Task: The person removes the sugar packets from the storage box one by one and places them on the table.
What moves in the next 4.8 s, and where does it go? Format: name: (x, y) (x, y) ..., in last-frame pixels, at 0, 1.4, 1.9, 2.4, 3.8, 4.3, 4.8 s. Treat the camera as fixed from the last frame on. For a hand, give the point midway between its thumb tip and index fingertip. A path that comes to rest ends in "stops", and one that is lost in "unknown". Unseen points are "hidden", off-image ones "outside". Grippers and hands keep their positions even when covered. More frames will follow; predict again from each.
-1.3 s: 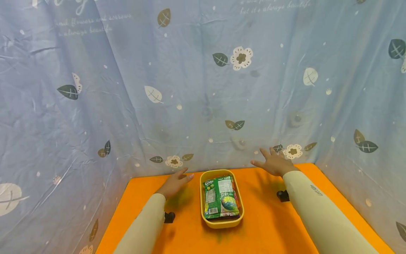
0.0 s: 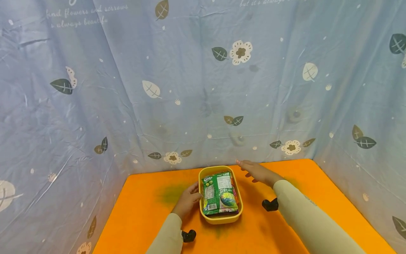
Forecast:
green candy packet: (219, 193) (219, 191) (219, 191) (219, 189) (250, 165) (252, 165) (256, 175)
right hand: (238, 164) (221, 176) (222, 180) (223, 176) (258, 155) (261, 156) (262, 165)

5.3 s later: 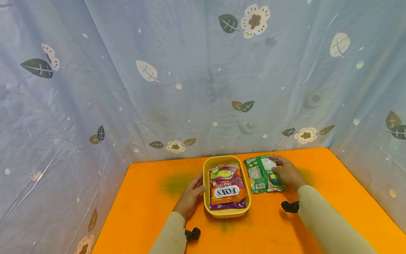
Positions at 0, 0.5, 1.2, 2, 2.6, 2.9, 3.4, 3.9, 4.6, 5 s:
right hand: (272, 164) (276, 166) (289, 170) (282, 161) (256, 161) (248, 161) (239, 159) (230, 163) (228, 172) (228, 171)

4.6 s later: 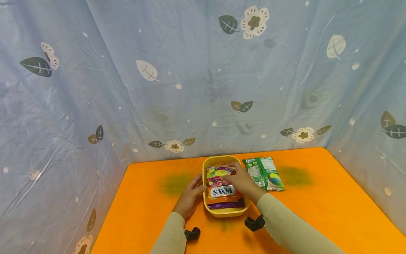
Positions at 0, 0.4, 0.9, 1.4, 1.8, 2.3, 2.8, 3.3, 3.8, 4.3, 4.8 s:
orange Fox's Fruits candy packet: (223, 183) (222, 185) (222, 184) (222, 186) (222, 186) (222, 184) (221, 182) (228, 175) (237, 170) (245, 166) (259, 161)
right hand: (227, 171) (227, 171) (228, 173) (226, 175) (225, 175) (226, 173) (227, 171) (235, 164) (245, 160) (255, 155) (270, 152)

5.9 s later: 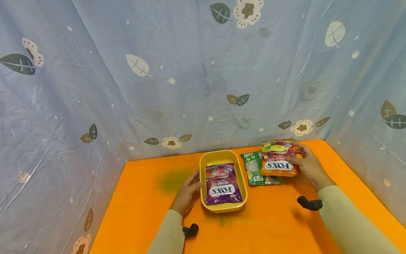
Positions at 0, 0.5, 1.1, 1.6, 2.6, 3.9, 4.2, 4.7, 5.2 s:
orange Fox's Fruits candy packet: (278, 158) (287, 160) (289, 164) (291, 165) stops
right hand: (288, 149) (297, 150) (299, 153) (305, 157) (313, 160) (316, 155) (302, 152) (277, 155) (254, 156)

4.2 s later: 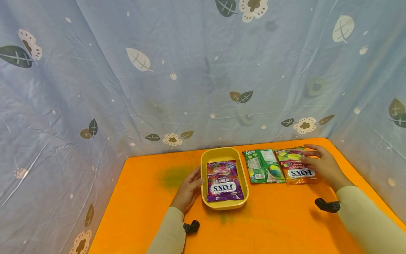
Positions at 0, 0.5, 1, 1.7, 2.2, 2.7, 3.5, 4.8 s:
right hand: (305, 151) (280, 153) (257, 154) (233, 159) (226, 166) stops

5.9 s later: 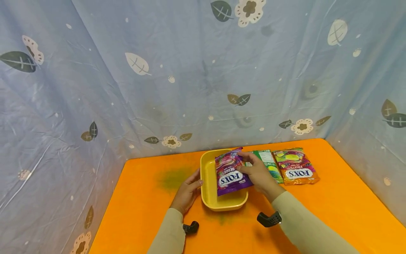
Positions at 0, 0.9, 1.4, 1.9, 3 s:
purple Fox's Berries candy packet: (232, 172) (250, 171) (261, 173) (269, 179) (275, 202)
right hand: (238, 160) (259, 159) (272, 160) (279, 166) (286, 189)

